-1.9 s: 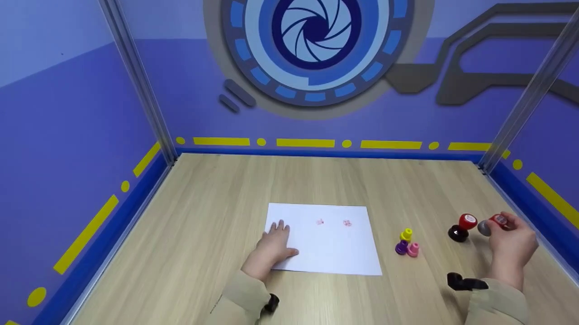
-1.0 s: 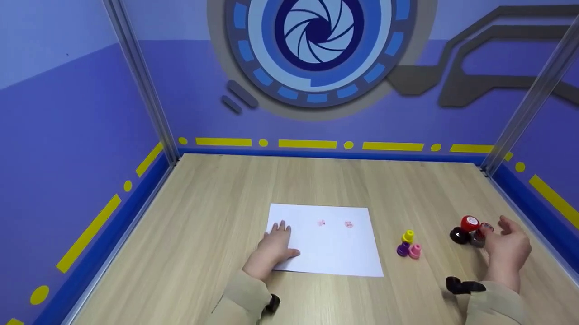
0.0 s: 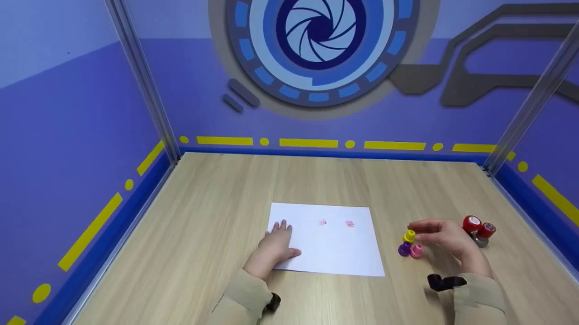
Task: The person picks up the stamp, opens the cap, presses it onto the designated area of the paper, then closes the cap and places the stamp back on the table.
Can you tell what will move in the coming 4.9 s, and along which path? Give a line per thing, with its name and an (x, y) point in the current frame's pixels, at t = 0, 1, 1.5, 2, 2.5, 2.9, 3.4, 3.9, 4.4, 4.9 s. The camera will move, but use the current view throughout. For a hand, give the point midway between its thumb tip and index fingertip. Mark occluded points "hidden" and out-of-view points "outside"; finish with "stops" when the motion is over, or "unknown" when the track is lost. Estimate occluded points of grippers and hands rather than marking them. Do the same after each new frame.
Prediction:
small yellow stamp: (409, 236) (409, 226) (395, 214) (347, 220) (330, 224) (330, 227) (325, 246) stops
yellow stamp cap: hidden hidden hidden hidden (324, 226) (312, 220) stops
left hand: (298, 241) (298, 242) (298, 242) (320, 229) (330, 230) (320, 223) stops
right hand: (413, 234) (410, 225) (396, 211) (350, 219) (334, 224) (334, 226) (328, 246) (328, 251) stops

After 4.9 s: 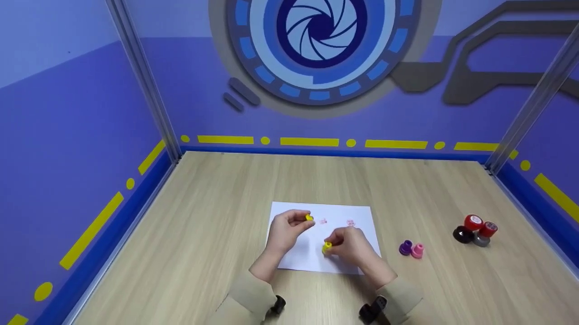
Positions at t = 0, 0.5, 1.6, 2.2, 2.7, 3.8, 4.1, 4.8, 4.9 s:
small yellow stamp: (327, 247) (326, 248) (338, 218) (331, 225) (330, 225) (428, 206) (436, 221) (433, 228) (433, 229)
yellow stamp cap: (309, 218) (310, 219) (317, 223) (322, 226) (321, 227) hidden hidden hidden hidden
left hand: (316, 221) (316, 222) (324, 226) (329, 230) (330, 231) (300, 244) stops
right hand: (328, 252) (328, 252) (340, 220) (333, 226) (332, 227) (428, 206) (437, 221) stops

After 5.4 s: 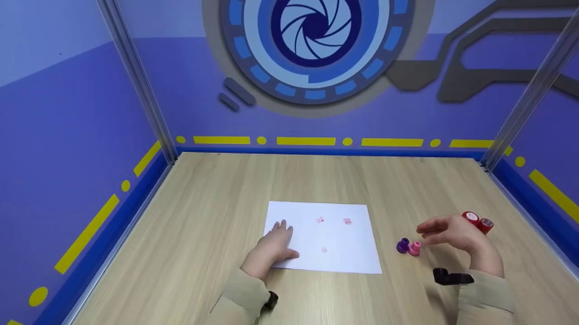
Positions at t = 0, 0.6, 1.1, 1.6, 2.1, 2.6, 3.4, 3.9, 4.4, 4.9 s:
small pink stamp: (414, 248) (414, 248) (419, 233) (382, 210) (339, 219) (330, 223) (340, 243) stops
pink stamp cap: hidden hidden hidden hidden hidden (325, 227) (314, 220) stops
right hand: (422, 237) (414, 249) (418, 232) (384, 208) (343, 218) (334, 222) (339, 244) (340, 249) stops

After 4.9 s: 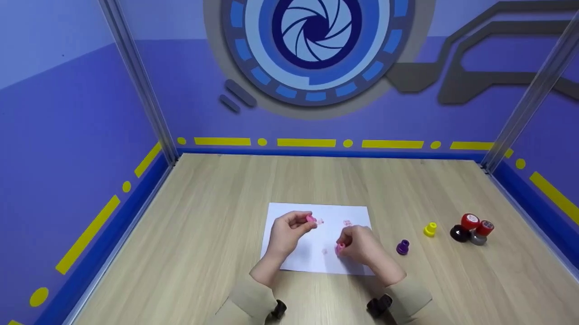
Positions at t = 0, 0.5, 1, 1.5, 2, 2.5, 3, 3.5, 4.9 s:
small pink stamp: (340, 248) (340, 248) (340, 238) (339, 220) (331, 227) (331, 228) (341, 220) (388, 208) (440, 238)
pink stamp cap: (311, 219) (311, 219) (313, 221) (318, 225) (322, 228) (323, 229) hidden hidden hidden
left hand: (318, 222) (317, 223) (319, 222) (324, 227) (329, 232) (330, 232) (309, 234) (301, 247) (300, 249)
right hand: (342, 252) (341, 252) (341, 240) (340, 222) (332, 230) (331, 230) (344, 221) (391, 208) (442, 241)

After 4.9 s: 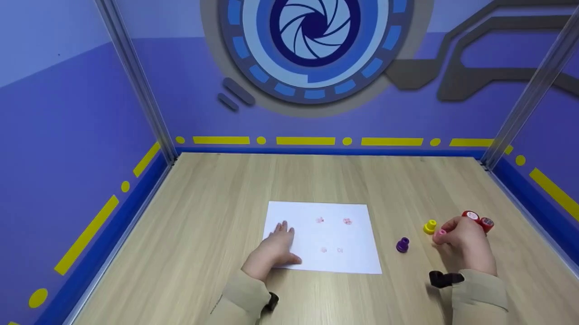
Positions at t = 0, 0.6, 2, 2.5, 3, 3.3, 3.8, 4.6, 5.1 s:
small purple stamp: (403, 245) (403, 245) (396, 225) (376, 215) (340, 221) (332, 224) (334, 222) (355, 239) (357, 249)
purple stamp cap: hidden hidden hidden hidden hidden (326, 227) (325, 226) (316, 220) (316, 220)
right hand: (441, 238) (411, 239) (397, 223) (379, 214) (345, 221) (336, 225) (338, 223) (356, 241) (360, 253)

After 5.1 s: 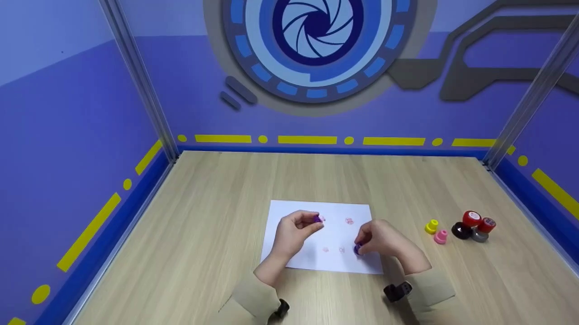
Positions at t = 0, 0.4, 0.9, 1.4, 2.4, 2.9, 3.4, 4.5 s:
small purple stamp: (358, 248) (357, 248) (357, 248) (357, 249) (337, 222) (334, 227) (336, 224) hidden
purple stamp cap: (318, 218) (317, 218) (312, 215) (313, 215) (324, 225) (326, 227) (327, 226) hidden
right hand: (361, 252) (363, 252) (365, 252) (364, 252) (339, 226) (335, 231) (340, 227) unknown

